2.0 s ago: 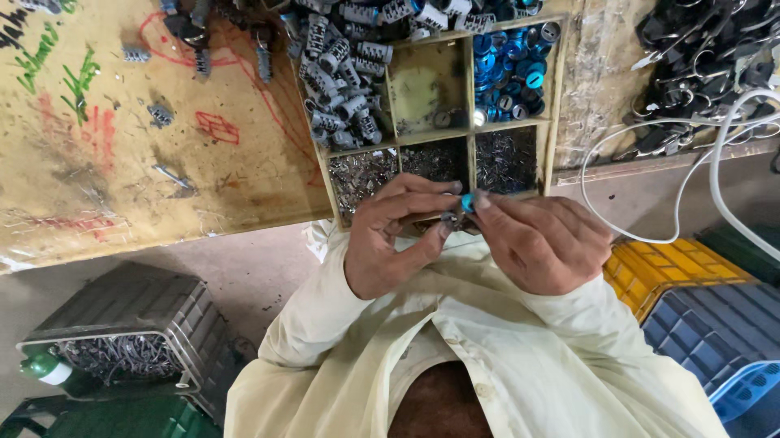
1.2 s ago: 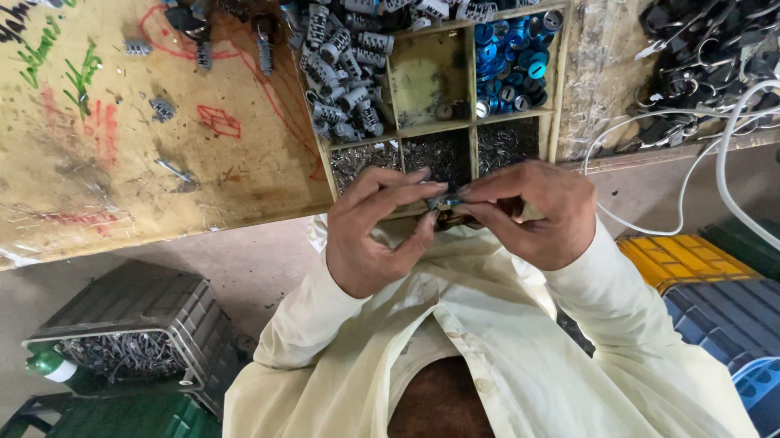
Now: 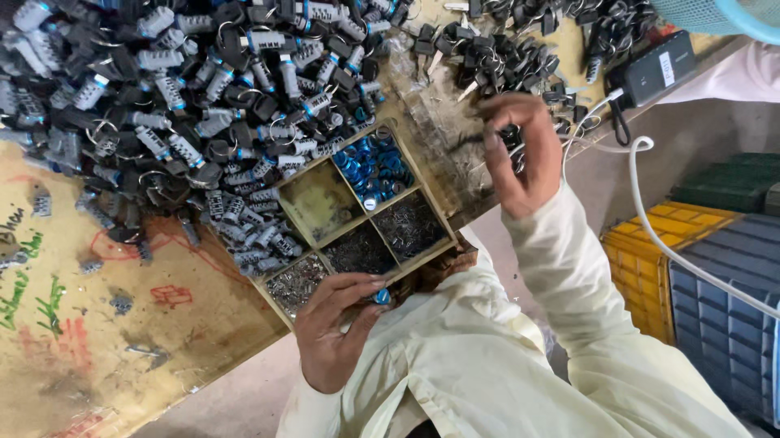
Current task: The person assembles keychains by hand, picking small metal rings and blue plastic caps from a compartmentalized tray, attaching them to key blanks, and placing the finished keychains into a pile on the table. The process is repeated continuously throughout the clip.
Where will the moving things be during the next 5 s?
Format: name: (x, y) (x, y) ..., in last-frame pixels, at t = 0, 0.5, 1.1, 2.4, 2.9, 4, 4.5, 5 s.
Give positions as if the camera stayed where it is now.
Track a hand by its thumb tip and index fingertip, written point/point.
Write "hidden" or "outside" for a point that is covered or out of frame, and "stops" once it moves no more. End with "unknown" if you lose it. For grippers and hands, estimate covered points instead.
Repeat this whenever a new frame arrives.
blue lock cap: (381, 296) (357, 291) hidden hidden hidden hidden hidden hidden
black-headed keys on a ring: (485, 134) (383, 278) (403, 250) hidden hidden hidden hidden hidden
left hand: (380, 308)/(375, 288) (356, 307)/(351, 285) (347, 306)/(325, 272) (327, 298)/(317, 290) (333, 307)/(317, 305) (369, 298)/(365, 277) (368, 303)/(365, 286) (368, 294)/(367, 283)
right hand: (487, 141)/(492, 127) (410, 292)/(378, 283) (400, 265)/(395, 246) (375, 273)/(364, 265) (375, 277)/(367, 269) (399, 276)/(396, 278) (393, 285)/(391, 274) (395, 235)/(398, 223)

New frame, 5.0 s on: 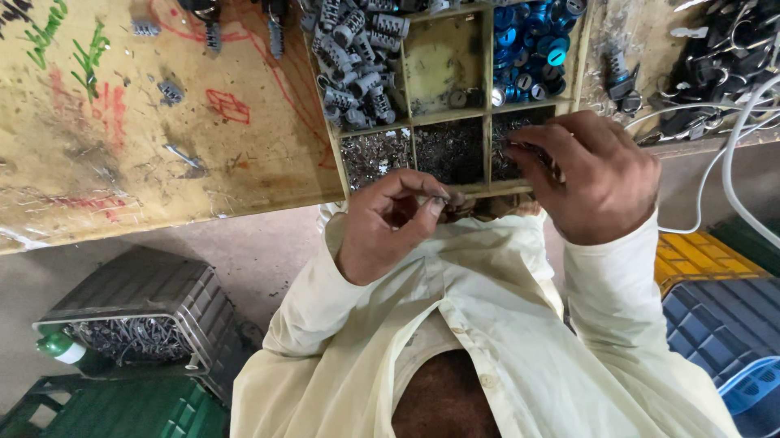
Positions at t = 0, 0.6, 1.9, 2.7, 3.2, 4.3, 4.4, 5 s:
grey lock cylinder: hidden hidden hidden (428, 200) (437, 201) (472, 195) (476, 196) (475, 187)
left hand: (441, 206)/(443, 193) (459, 211)/(459, 198) (411, 217)/(410, 201) (399, 216)/(392, 205) (433, 218)/(412, 202) (460, 216)/(468, 180) (465, 217)/(475, 181) (465, 206)/(474, 170)
right hand: (500, 152)/(515, 140) (534, 163)/(543, 152) (449, 211)/(430, 205) (441, 200)/(439, 175) (459, 203)/(454, 193) (551, 89)/(556, 70) (547, 83)/(554, 68) (532, 93)/(543, 83)

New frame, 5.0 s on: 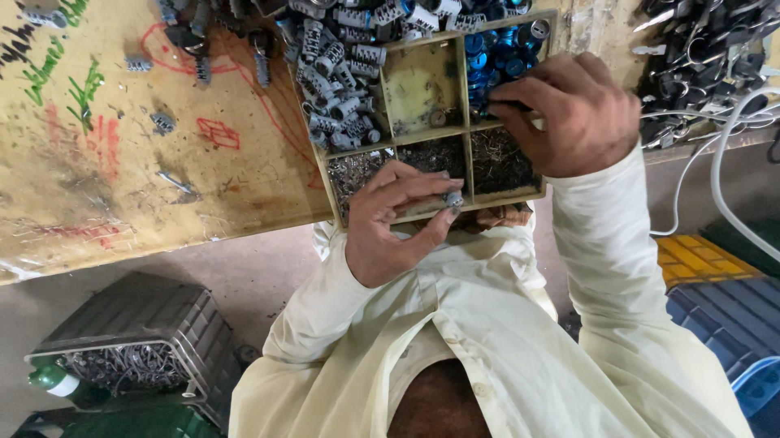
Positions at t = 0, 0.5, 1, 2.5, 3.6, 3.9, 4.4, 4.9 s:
grey lock cylinder: (455, 200) (443, 211) hidden (438, 184) hidden hidden hidden hidden
blue lock cap: hidden (453, 193) (446, 212) (429, 195) hidden hidden hidden hidden
left hand: (447, 219)/(452, 184) (433, 220)/(444, 191) (440, 230)/(439, 198) (418, 228)/(427, 218) (376, 214)/(368, 205) (388, 229)/(377, 217) (370, 235)/(368, 221) (415, 221)/(416, 201)
right hand: (503, 109)/(512, 99) (475, 206)/(475, 182) (472, 219)/(473, 207) (434, 226)/(425, 211) (434, 196)/(439, 184) (430, 198)/(431, 188) (444, 212)/(449, 194) (456, 207)/(458, 196)

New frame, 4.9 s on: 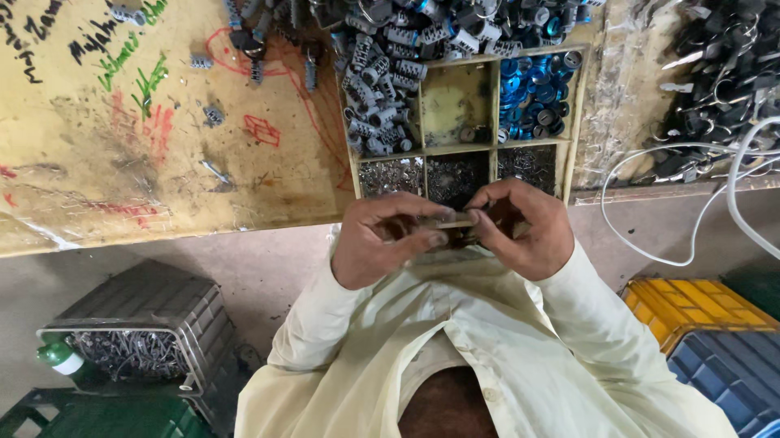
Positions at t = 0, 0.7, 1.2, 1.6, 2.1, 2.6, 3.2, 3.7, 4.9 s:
left hand: (441, 224)/(444, 204) (455, 219)/(463, 199) (457, 227)/(463, 208) (457, 224)/(462, 212) (456, 223)/(461, 211) (447, 224)/(452, 209) (465, 224)/(466, 213) (486, 213)/(503, 210) (410, 243)/(410, 226)
right hand: (477, 218)/(480, 208) (491, 215)/(483, 210) (477, 220)/(482, 211) (481, 219)/(485, 212) (484, 218)/(484, 211) (513, 177)/(523, 174) (524, 196)/(531, 185) (506, 222)/(525, 220) (447, 237)/(437, 230)

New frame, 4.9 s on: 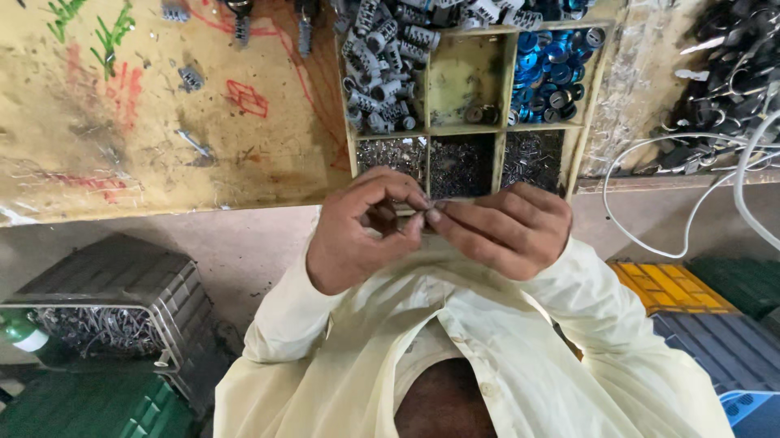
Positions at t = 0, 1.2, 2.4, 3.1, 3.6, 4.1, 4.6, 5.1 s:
grey lock cylinder: hidden (454, 213) (444, 207) (449, 215) (467, 209) (459, 213) (458, 217) (468, 238)
left hand: (412, 227)/(413, 208) (431, 222)/(420, 212) (431, 213)/(416, 206) (436, 225)/(427, 213) (453, 214)/(446, 201) (450, 222)/(431, 209) (447, 229)/(430, 212) (456, 244)/(468, 211)
right hand: (452, 222)/(444, 215) (462, 218)/(472, 190) (457, 213)/(461, 198) (465, 220)/(463, 206) (476, 210)/(485, 196) (479, 209)/(480, 203) (474, 213)/(474, 206) (461, 245)/(481, 243)

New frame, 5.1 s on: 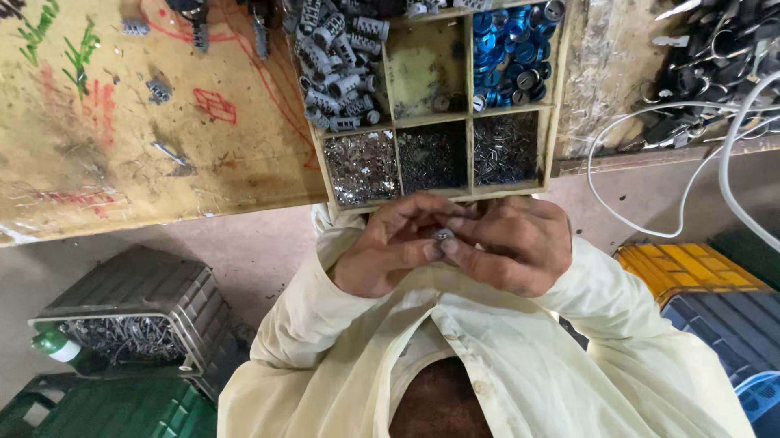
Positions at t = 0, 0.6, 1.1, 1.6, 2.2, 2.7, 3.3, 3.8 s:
grey lock cylinder: (445, 236) (456, 207) (448, 213) (446, 198) hidden hidden hidden hidden
blue lock cap: hidden (496, 151) (464, 194) (457, 201) (444, 221) (442, 193) (454, 202) (472, 206)
left hand: (433, 243)/(444, 209) (445, 225)/(456, 189) (439, 226)/(455, 197) (439, 215)/(443, 178) (438, 240)/(439, 219) (437, 209)/(438, 179) (449, 216)/(455, 191) (460, 217)/(471, 188)
right hand: (439, 244)/(455, 242) (500, 150)/(517, 140) (469, 202)/(480, 193) (478, 202)/(476, 186) (454, 226)/(453, 218) (458, 199)/(459, 187) (692, 21)/outside (758, 70)/outside

